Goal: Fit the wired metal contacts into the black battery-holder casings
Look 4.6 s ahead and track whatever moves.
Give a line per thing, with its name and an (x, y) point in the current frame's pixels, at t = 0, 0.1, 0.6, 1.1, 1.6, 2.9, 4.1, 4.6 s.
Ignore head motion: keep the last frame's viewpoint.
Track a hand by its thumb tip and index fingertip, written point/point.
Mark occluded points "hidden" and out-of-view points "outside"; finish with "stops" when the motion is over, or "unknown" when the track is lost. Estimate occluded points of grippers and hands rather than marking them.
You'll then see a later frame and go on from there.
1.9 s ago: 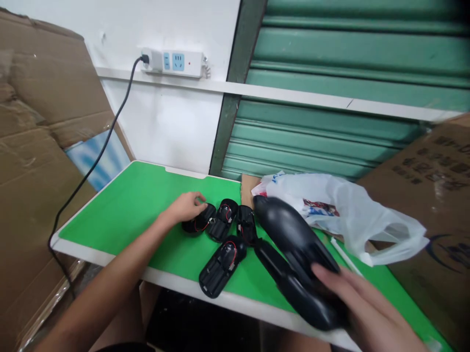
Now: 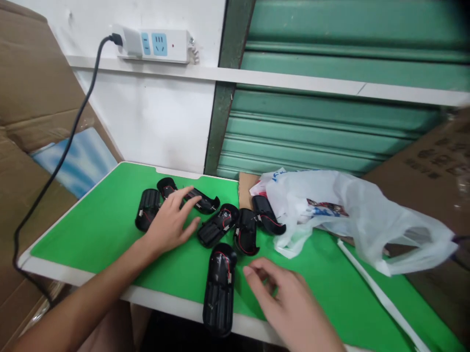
black battery-holder casing: (218, 225) (218, 225) (223, 219) (201, 212) (197, 210) stops
black battery-holder casing: (220, 288) (220, 288) (220, 288) (220, 287) (256, 292) (253, 187) (229, 213) (230, 212)
black battery-holder casing: (200, 200) (200, 200) (200, 200) (190, 189) (186, 192) stops
left hand: (196, 217)/(200, 198) (193, 213)/(196, 195) (228, 225)/(233, 208) (207, 212)/(209, 195) (243, 223)/(251, 212) (237, 249)/(250, 247) (231, 190)/(245, 205) (232, 190)/(239, 196)
right hand: (246, 264)/(247, 280) (244, 270)/(240, 279) (257, 287)/(252, 301) (219, 282)/(232, 289) (252, 291)/(261, 298) (248, 195)/(256, 195) (240, 201)/(244, 188) (241, 198)/(243, 201)

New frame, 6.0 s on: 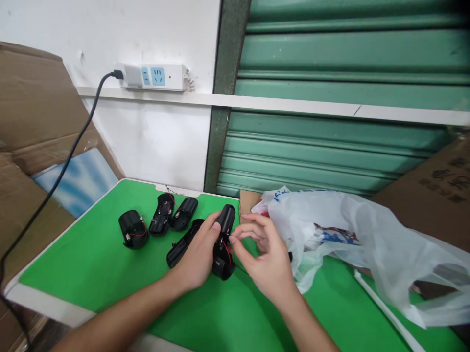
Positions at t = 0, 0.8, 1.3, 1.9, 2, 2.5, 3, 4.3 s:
left hand: (221, 219)/(228, 214) (223, 223)/(234, 218) (222, 222)/(233, 219) (222, 222)/(233, 219) (222, 222)/(233, 218) (221, 222)/(234, 221) stops
right hand: (233, 236)/(240, 219) (234, 238)/(241, 220) (235, 237)/(244, 221) (236, 236)/(244, 224) (235, 236)/(244, 224) (234, 236)/(242, 227) (233, 236)/(236, 234) (233, 235)/(238, 235)

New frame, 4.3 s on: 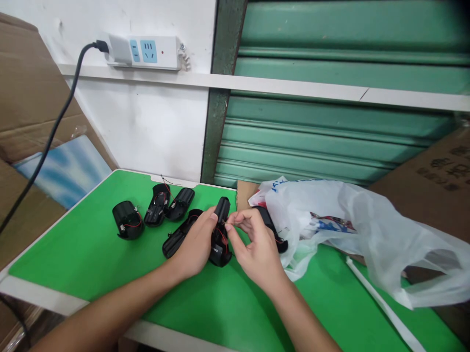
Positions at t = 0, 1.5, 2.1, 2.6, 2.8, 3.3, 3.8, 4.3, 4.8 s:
black battery-holder casing: (220, 231) (221, 231) (224, 231) (224, 231) (226, 232) (223, 227) (228, 228) stops
left hand: (217, 211)/(231, 213) (216, 212)/(228, 213) (220, 217)/(232, 213) (220, 217)/(231, 214) (223, 221)/(234, 215) (218, 214)/(228, 207) (224, 223)/(234, 209) (223, 212)/(234, 210) (231, 223)/(235, 205)
right hand: (229, 224)/(234, 224) (228, 226)/(234, 224) (233, 230)/(230, 232) (234, 231)/(227, 231) (235, 232)/(226, 234) (232, 225)/(227, 230) (235, 233)/(228, 244) (232, 219)/(230, 207) (232, 220)/(233, 202)

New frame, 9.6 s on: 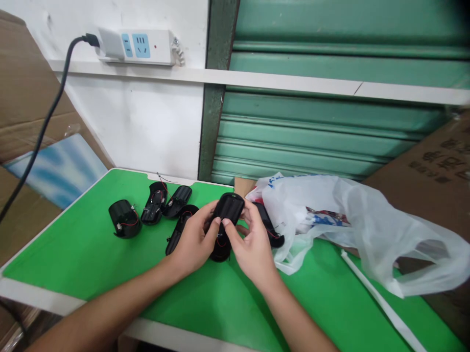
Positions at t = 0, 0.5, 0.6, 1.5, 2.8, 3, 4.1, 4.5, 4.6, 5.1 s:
black battery-holder casing: (225, 226) (224, 225) (224, 226) (227, 224) (224, 224) (221, 221) (200, 207) (204, 212) (205, 214) (213, 215)
white plastic bag: (352, 225) (352, 225) (352, 225) (352, 225) (352, 225) (352, 225) (354, 219) (361, 224) (363, 225) (363, 229)
left hand: (223, 218)/(228, 201) (220, 221)/(225, 204) (220, 222)/(225, 204) (229, 218)/(232, 199) (229, 220)/(229, 204) (229, 219)/(227, 203) (190, 195)/(211, 195) (196, 201)/(216, 194) (197, 201)/(218, 196) (207, 197)/(224, 203)
right hand: (225, 218)/(233, 200) (225, 218)/(231, 198) (225, 219)/(231, 198) (234, 213)/(235, 201) (232, 213)/(230, 199) (230, 217)/(226, 201) (315, 217)/(305, 213) unknown

